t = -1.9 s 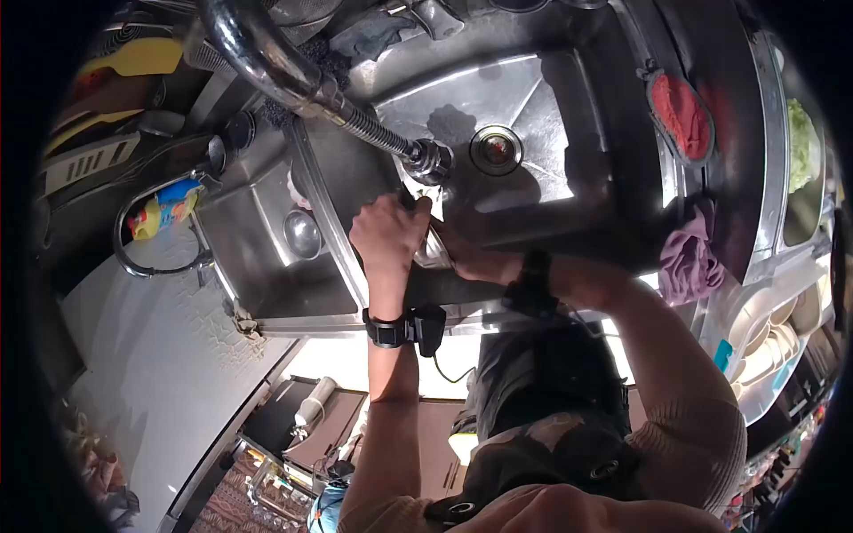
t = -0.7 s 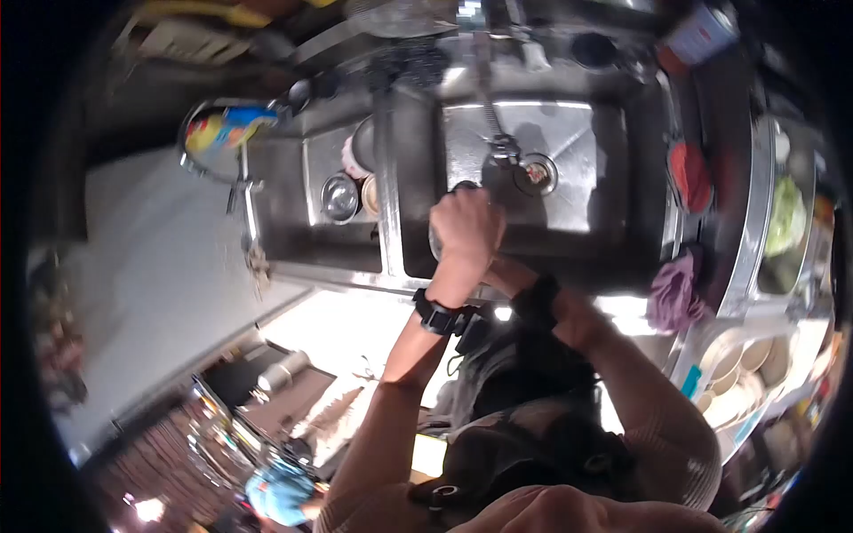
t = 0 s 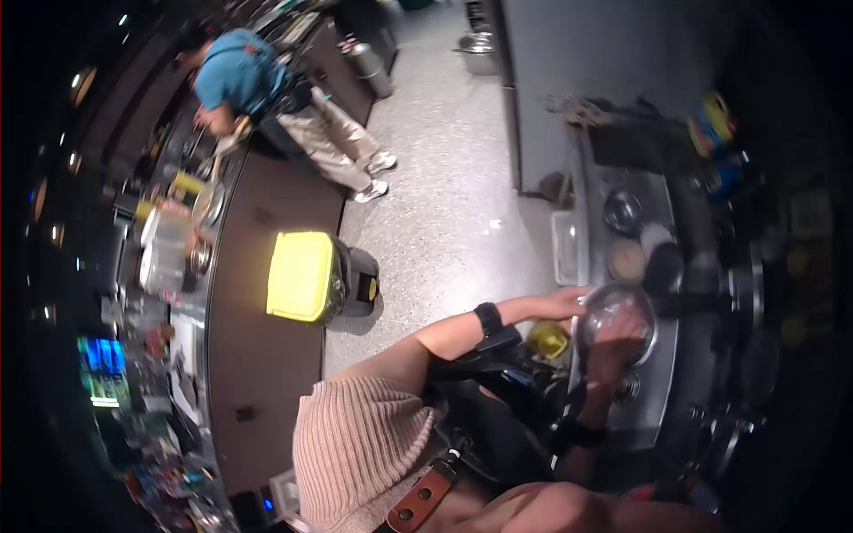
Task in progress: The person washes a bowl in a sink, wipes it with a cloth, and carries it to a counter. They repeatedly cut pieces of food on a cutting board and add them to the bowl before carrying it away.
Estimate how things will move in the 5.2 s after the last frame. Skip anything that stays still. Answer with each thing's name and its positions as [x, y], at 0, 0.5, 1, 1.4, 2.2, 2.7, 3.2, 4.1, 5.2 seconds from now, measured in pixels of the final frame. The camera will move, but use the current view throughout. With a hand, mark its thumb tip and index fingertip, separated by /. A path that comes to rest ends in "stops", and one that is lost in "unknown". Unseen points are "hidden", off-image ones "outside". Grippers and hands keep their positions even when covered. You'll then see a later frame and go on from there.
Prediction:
steel bowl of white squid pieces: [617, 325] [363, 223] [310, 186] [346, 97] [335, 33] [306, 36] [273, 31] stops
left hand: [584, 313]/[603, 288] [354, 241]/[358, 220] [299, 206]/[298, 199] [328, 110]/[328, 110] [328, 43]/[326, 46] [303, 40]/[301, 48] [285, 47]/[286, 52] [275, 61]/[274, 66] [288, 60]/[288, 67]
right hand: [604, 323]/[621, 303] [357, 245]/[352, 215] [415, 142]/[421, 138] [414, 87]/[417, 89] [360, 18]/[361, 25] [315, 29]/[314, 33] [282, 23]/[283, 26] [296, 22]/[295, 26] [241, 77]/[239, 80]

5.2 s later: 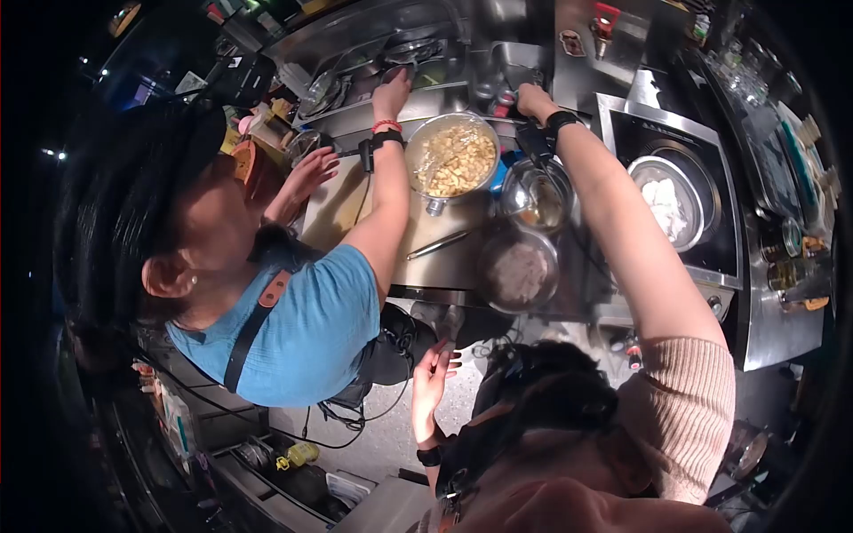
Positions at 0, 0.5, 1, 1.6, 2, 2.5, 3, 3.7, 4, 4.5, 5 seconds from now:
green-handled cleaver: hidden hidden [524, 67] [597, 78] [779, 276] [789, 345] [779, 312] [773, 302] [771, 297] [766, 291] [771, 274]
white squid piece: hidden hidden hidden hidden hidden hidden hidden hidden [665, 213] [674, 197] [598, 187]
left hand: [446, 352]/[446, 339] [438, 362]/[439, 350] [435, 354]/[437, 343] [464, 333]/[470, 320] [518, 313]/[526, 296] [655, 218]/[648, 203] [657, 233]/[656, 204] [660, 232]/[655, 204] [666, 225]/[658, 211] [678, 203]/[674, 194] [591, 185]/[594, 173]
right hand: [523, 103]/[521, 98] [520, 107]/[522, 95] [528, 68]/[531, 64] [658, 142]/[650, 123] [761, 359]/[756, 341] [758, 386]/[753, 368] [755, 358]/[748, 344] unknown

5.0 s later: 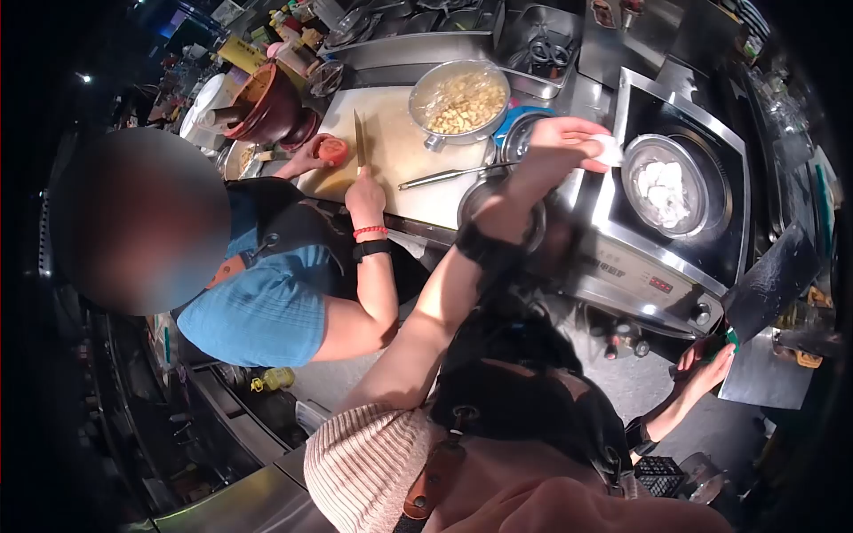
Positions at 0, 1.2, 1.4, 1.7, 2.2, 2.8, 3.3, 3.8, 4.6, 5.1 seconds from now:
green-handled cleaver: [764, 293] [667, 199] [665, 203] [662, 204] [476, 164] [439, 201] [436, 200] [443, 199] [422, 168] [483, 182]
white squid piece: [606, 151] [430, 183] [438, 175] [424, 170] [432, 189] [423, 182] [435, 188] stops
left hand: [600, 147]/[605, 138] [430, 181]/[429, 173] [435, 173]/[435, 166] [426, 172]/[424, 163] [431, 204]/[430, 194] [423, 199]/[431, 187] [427, 202]/[431, 189] [429, 201]/[436, 186] [430, 200]/[437, 192] [441, 202]/[437, 192]
right hand: [732, 345]/[711, 340] [650, 269]/[638, 269] [648, 270]/[636, 270] [644, 270]/[633, 271] [503, 223]/[503, 218] [461, 233]/[459, 208] [464, 243]/[461, 217] [464, 235]/[471, 229] [441, 201]/[444, 191] [520, 236]/[521, 214]

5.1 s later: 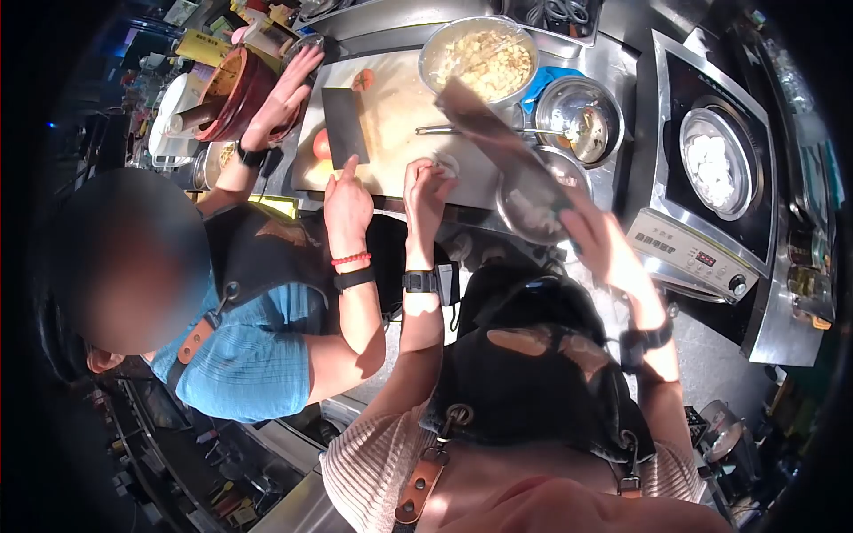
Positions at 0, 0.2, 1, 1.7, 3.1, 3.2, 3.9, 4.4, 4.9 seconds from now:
green-handled cleaver: [509, 155] [571, 177] [614, 207] [755, 316] [722, 231] [676, 216] [470, 184] [471, 200] [472, 196]
white squid piece: [445, 165] [443, 166] [420, 164] [720, 169] hidden hidden hidden hidden hidden
white squid piece: hidden hidden hidden hidden [536, 145] [468, 170] [458, 180] stops
left hand: [449, 180]/[444, 169] [452, 174]/[442, 165] [423, 162]/[415, 161] [708, 180]/[706, 171] [549, 143]/[533, 126] [487, 162]/[471, 146] [452, 205]/[464, 187] [458, 193]/[459, 185] [451, 193]/[461, 175]
right hand: [563, 220]/[560, 192] [610, 253]/[604, 228] [642, 284]/[640, 254] [729, 371]/[731, 349] [713, 311]/[707, 288] [690, 293]/[683, 270] [506, 233]/[507, 209] [506, 249]/[504, 219] [503, 250]/[506, 220]

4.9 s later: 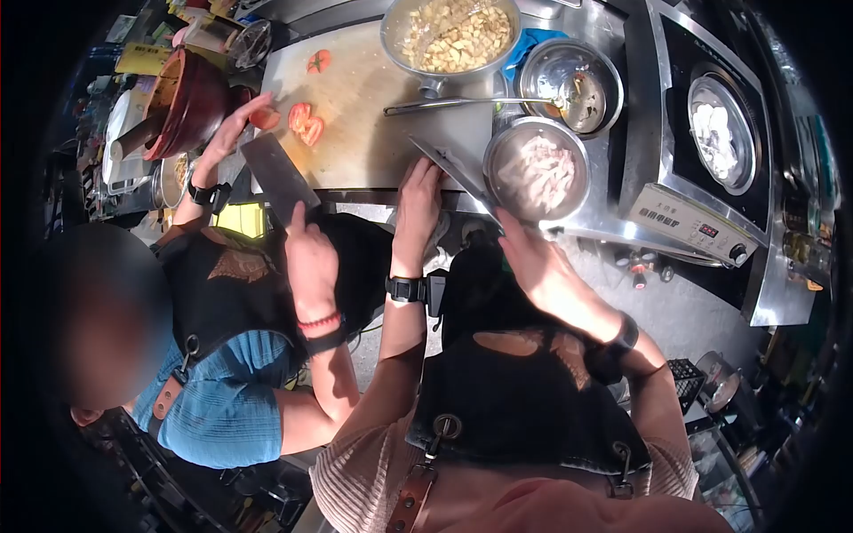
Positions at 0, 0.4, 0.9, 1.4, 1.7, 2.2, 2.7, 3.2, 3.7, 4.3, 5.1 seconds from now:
green-handled cleaver: [464, 185] [439, 153] [429, 150] [500, 164] [604, 195] [759, 278] [762, 304] [761, 295] [759, 285] [643, 210] [485, 183]
white squid piece: [443, 163] [443, 157] [445, 160] [451, 165] [447, 143] [718, 143] hidden hidden hidden hidden hidden
white squid piece: hidden hidden hidden hidden hidden hidden hidden [734, 115] [749, 114] [418, 177] [417, 151]
left hand: [435, 179]/[445, 158] [433, 174]/[442, 162] [439, 175]/[442, 169] [444, 170]/[446, 155] [450, 169]/[457, 151] [714, 145]/[723, 133] [734, 154]/[726, 130] [741, 112]/[730, 107] [754, 113]/[746, 102] [409, 171]/[399, 155] [401, 176]/[411, 161]
right hand: [506, 244]/[505, 209] [478, 215]/[478, 192] [467, 203]/[469, 182] [560, 240]/[556, 207] [638, 285]/[634, 250] [739, 347]/[740, 320] [743, 362]/[742, 338] unknown

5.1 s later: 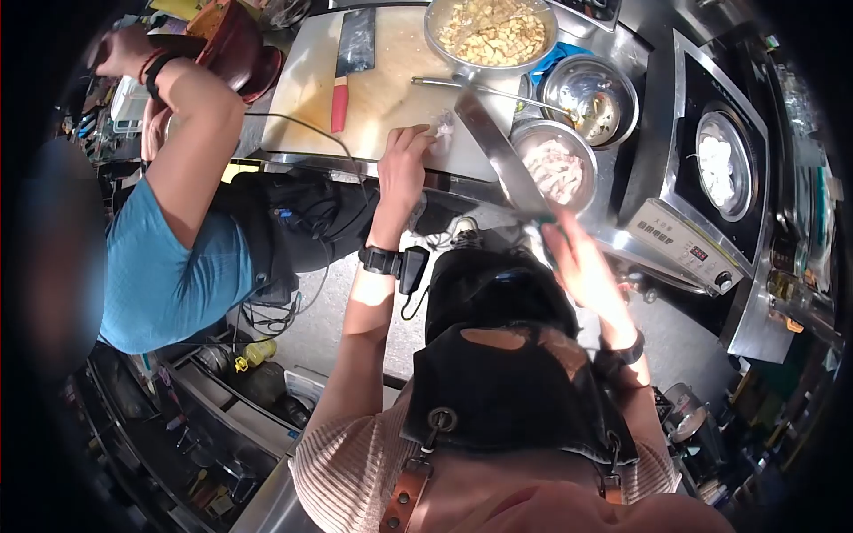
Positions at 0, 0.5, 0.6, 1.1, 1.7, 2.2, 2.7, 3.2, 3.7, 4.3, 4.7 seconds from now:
green-handled cleaver: [507, 165] [466, 149] [467, 150] [457, 169] [463, 174] [458, 156] [490, 138] [575, 152] [604, 150] [804, 157] [797, 161]
white squid piece: [441, 131] [444, 141] [449, 138] [445, 129] [443, 127] [444, 130] [454, 146] [462, 146] [451, 101] [767, 173] [763, 176]
left hand: [421, 152]/[433, 139] [439, 157]/[443, 148] [449, 163]/[450, 153] [440, 155]/[445, 145] [439, 150]/[443, 143] [441, 147]/[445, 139] [453, 162]/[452, 136] [450, 156]/[456, 145] [447, 99]/[451, 94] [765, 164]/[760, 169] [762, 164]/[756, 165]
right hand: [550, 231]/[549, 199] [494, 213]/[499, 183] [489, 212]/[495, 181] [479, 239]/[487, 204] [478, 239]/[487, 207] [478, 214]/[482, 191] [517, 208]/[520, 180] [595, 236]/[599, 206] [619, 229]/[617, 203] [772, 189]/[789, 173] [772, 192]/[786, 173]

